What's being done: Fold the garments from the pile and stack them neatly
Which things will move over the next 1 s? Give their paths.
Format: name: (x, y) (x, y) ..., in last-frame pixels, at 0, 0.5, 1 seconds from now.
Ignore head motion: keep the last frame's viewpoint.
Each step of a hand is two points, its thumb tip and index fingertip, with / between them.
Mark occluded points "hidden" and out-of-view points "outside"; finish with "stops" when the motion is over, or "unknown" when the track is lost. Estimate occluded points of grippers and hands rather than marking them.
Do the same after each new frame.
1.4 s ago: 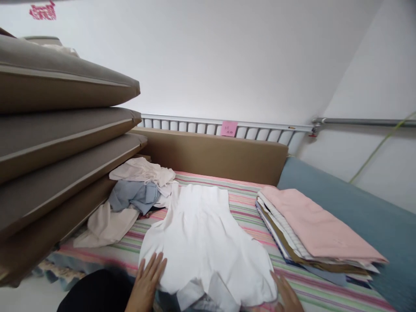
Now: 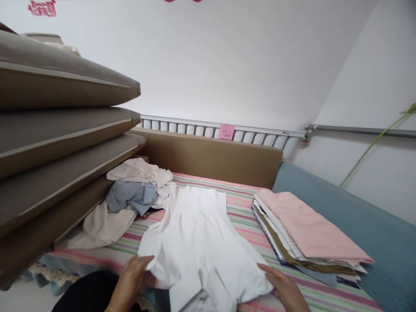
white collared shirt: (203, 245) (223, 268) (205, 220)
right hand: (264, 272)/(259, 265) (381, 225)/(372, 208) (239, 175)/(244, 169)

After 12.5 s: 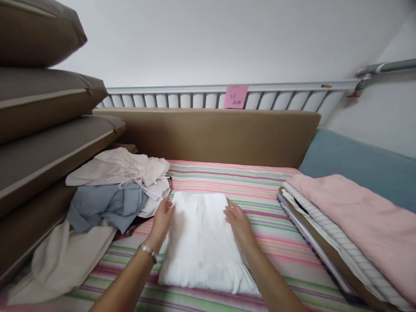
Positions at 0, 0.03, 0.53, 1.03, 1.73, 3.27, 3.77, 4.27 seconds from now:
white collared shirt: (203, 242) (203, 242) (203, 241) (205, 242) (204, 239) hidden outside (370, 307)
left hand: (175, 206)/(172, 202) (174, 210)/(171, 206) (179, 221)/(178, 229) (174, 219)/(175, 226) (178, 256)/(179, 239) unknown
right hand: (226, 211)/(229, 203) (229, 215)/(230, 208) (231, 225)/(231, 238) (233, 224)/(230, 231) (198, 282)/(193, 252) unknown

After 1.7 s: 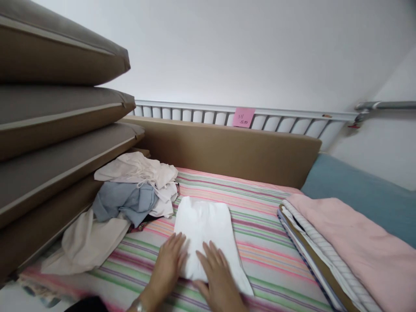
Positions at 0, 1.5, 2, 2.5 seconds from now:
white collared shirt: (208, 240) outside (253, 293) (339, 295)
right hand: (200, 278)/(198, 251) outside outside/(278, 305) outside/(380, 308)

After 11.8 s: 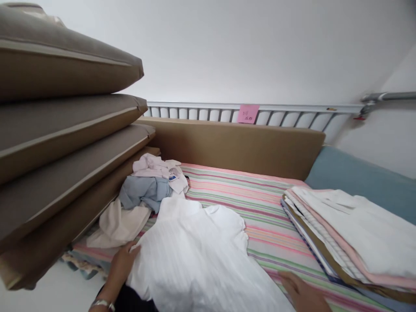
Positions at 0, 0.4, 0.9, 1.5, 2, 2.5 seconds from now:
off-white drawstring blouse: (198, 258) (189, 251) (182, 252) (197, 274) stops
left hand: (138, 246)/(138, 244) (137, 249)/(140, 246) (137, 249)/(141, 247) (141, 250)/(144, 241) (168, 242)/(170, 223) (152, 238)/(153, 236)
right hand: (275, 269)/(270, 266) (203, 214)/(201, 210) (210, 223)/(205, 219) (225, 266)/(220, 267) stops

